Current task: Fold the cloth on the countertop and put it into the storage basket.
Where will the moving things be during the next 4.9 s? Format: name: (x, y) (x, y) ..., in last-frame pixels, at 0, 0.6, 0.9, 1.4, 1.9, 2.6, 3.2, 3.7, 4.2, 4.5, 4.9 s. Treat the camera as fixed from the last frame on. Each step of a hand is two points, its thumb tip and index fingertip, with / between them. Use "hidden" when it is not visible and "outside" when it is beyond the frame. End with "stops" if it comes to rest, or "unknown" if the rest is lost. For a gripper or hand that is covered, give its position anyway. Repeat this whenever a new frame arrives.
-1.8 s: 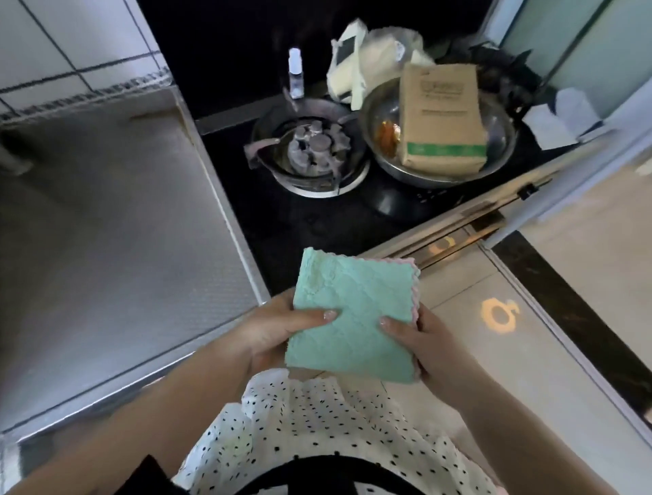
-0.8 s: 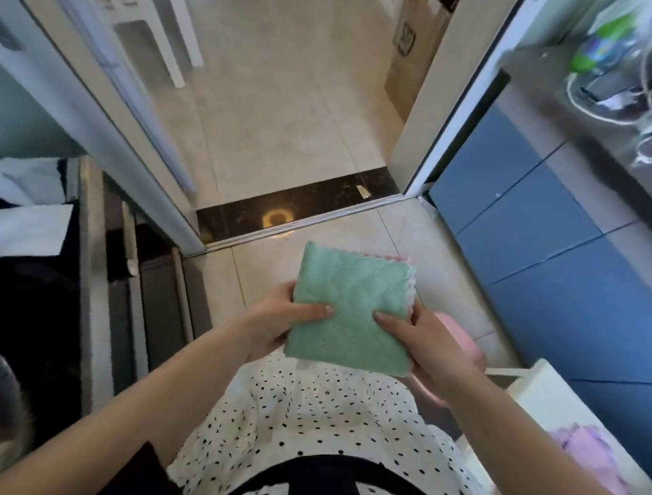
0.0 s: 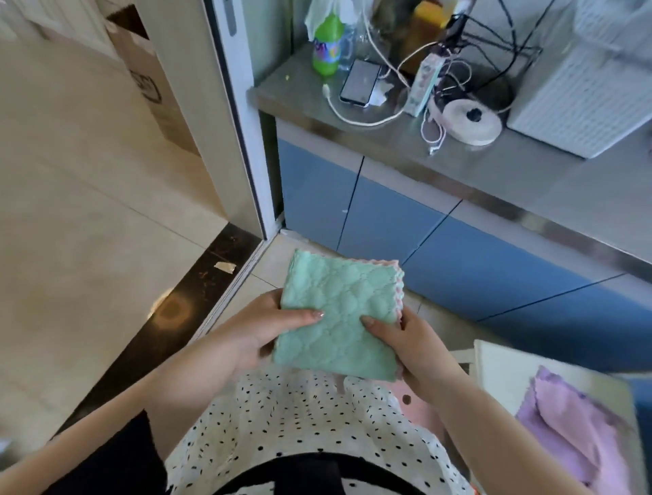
green cloth with pink backing: (340, 314) (379, 173) (420, 155) (582, 121) outside (598, 44) (567, 72) (557, 71) stops
left hand: (326, 317)/(322, 302) (367, 170)/(375, 171) (416, 142)/(415, 161) (573, 116)/(557, 125) outside (578, 40)/(572, 43) (548, 73)/(530, 58) (565, 82)/(568, 57) (557, 84)/(551, 63) (557, 81)/(543, 64) (587, 54)/(584, 49)
right hand: (361, 320)/(362, 302) (391, 189)/(398, 189) (431, 170)/(436, 177) (602, 130)/(587, 141) outside (604, 56)/(601, 64) (576, 88)/(567, 89) (564, 84)/(564, 89) (557, 93)/(557, 77) (559, 93)/(569, 84) (610, 56)/(624, 47)

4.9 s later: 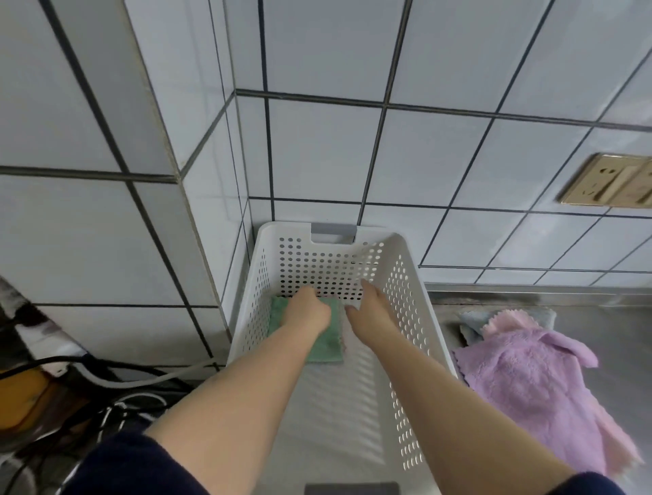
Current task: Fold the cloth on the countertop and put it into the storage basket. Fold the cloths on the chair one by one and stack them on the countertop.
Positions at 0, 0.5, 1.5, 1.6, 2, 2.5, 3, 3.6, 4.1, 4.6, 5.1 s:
left hand: (321, 306)/(319, 289) (360, 356)/(367, 335) unknown
right hand: (348, 304)/(360, 279) (378, 350)/(405, 301) unknown

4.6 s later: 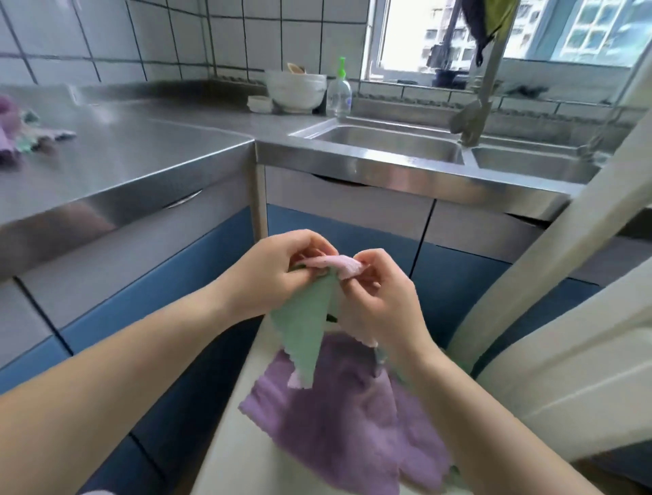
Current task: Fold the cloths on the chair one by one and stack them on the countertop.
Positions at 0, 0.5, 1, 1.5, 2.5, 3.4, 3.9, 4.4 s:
green cloth with pink backing: (321, 304) (273, 320) (244, 350) (295, 433) outside outside outside outside
left hand: (322, 268)/(338, 257) (307, 227)/(306, 239) (222, 235)/(207, 241) (170, 462)/(184, 455) outside/(208, 467) (220, 473)/(216, 434) outside/(267, 491) outside
right hand: (341, 275)/(349, 273) (349, 248)/(336, 241) (377, 269)/(368, 272) (415, 439)/(404, 457) outside (420, 490)/(424, 468) outside outside/(322, 479)

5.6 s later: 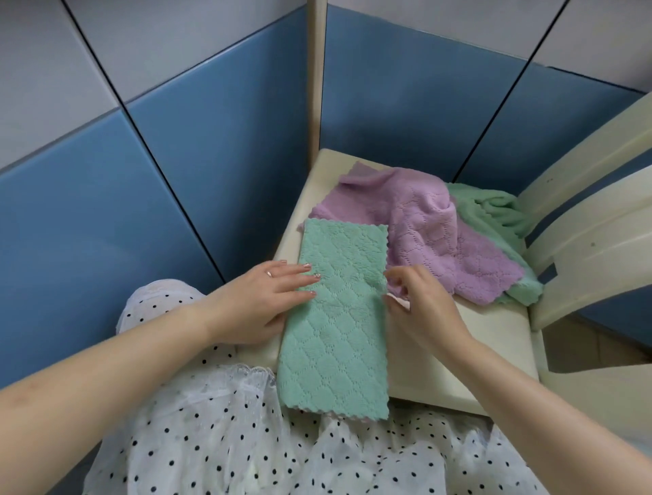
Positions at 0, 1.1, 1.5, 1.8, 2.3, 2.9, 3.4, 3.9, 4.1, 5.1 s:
green cloth with pink backing: (339, 316) (343, 283) (344, 264) (346, 261) (342, 260) (344, 264) (343, 259) (337, 225) (298, 163) outside
left hand: (289, 310)/(311, 294) (314, 269)/(314, 284) (312, 244)/(319, 263) (322, 246)/(314, 224) (337, 268)/(334, 249) (323, 260)/(297, 222) (312, 251)/(309, 229) (292, 231)/(299, 201) (235, 159)/(237, 124) outside
right hand: (384, 296)/(385, 273) (377, 277)/(375, 290) (377, 253)/(376, 269) (375, 250)/(376, 267) (345, 267)/(339, 246) (370, 263)/(381, 241) (374, 259)/(371, 238) (381, 208)/(360, 188) (352, 150)/(323, 114) outside

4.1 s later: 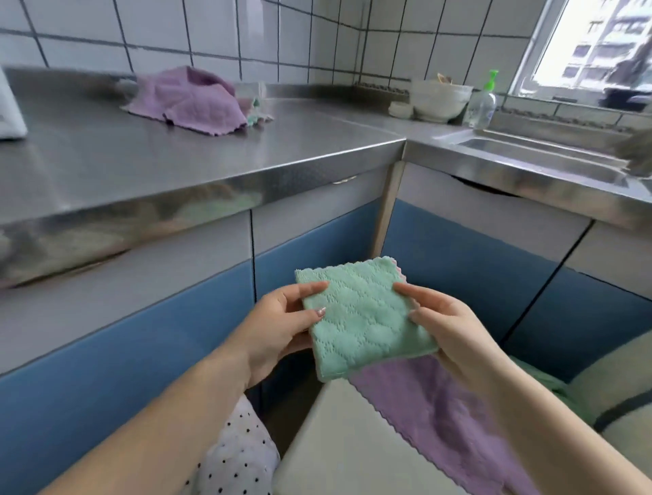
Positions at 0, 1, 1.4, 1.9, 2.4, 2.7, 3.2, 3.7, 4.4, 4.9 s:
green cloth with pink backing: (364, 317) (104, 168) (156, 158) (156, 158) (156, 158) (156, 158) (156, 158) (156, 158) (156, 158) hidden
purple cloth with gray backing: (433, 413) (433, 413) (433, 413) (433, 413) (435, 375) (449, 364) (501, 270) (454, 289) outside (394, 482)
left hand: (323, 311)/(329, 287) (57, 153)/(35, 140) (63, 70)/(56, 63) (371, 330)/(371, 332) (391, 417)/(396, 408) (387, 394)/(392, 393) (420, 215)/(427, 218) (373, 238)/(369, 241) (317, 474)/(307, 484) (333, 401)/(332, 388)
right hand: (407, 318)/(389, 290) (143, 146)/(135, 146) (170, 115)/(154, 97) (437, 311)/(426, 310) (448, 468)/(443, 460) (477, 414)/(482, 423) (582, 250)/(569, 249) (569, 286)/(560, 285) outside (489, 468)/(487, 481)

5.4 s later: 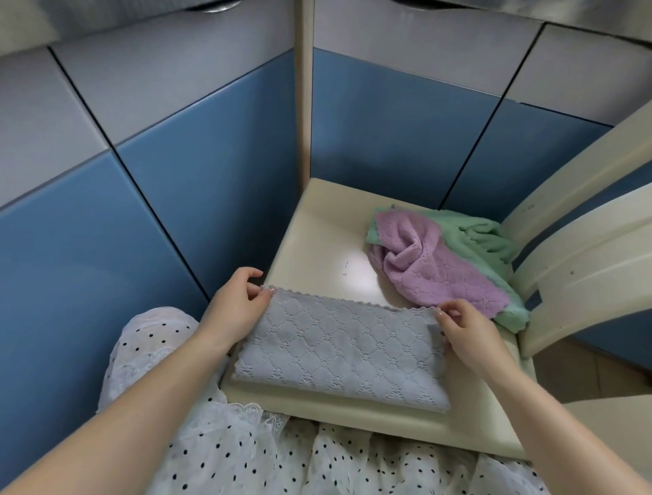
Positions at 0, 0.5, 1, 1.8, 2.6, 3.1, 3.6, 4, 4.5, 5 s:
purple cloth with gray backing: (344, 347) (343, 347) (343, 347) (343, 350) (337, 369) (345, 317) (341, 305) (342, 304) (338, 299) (338, 299)
left hand: (274, 286)/(263, 271) (340, 342)/(334, 314) (333, 351)/(321, 308) (293, 398)/(312, 335) (289, 404)/(322, 363) (306, 330)/(309, 337) (309, 305)/(302, 263) (308, 298)/(310, 281) (333, 294)/(338, 265) (329, 299)/(312, 262)
right hand: (435, 311)/(436, 315) (348, 351)/(346, 325) (378, 349)/(386, 324) (381, 359)/(362, 332) (391, 433)/(370, 389) (387, 324)/(383, 332) (381, 297)/(384, 312) (379, 298)/(382, 313) (342, 308)/(342, 293) (341, 303)/(361, 271)

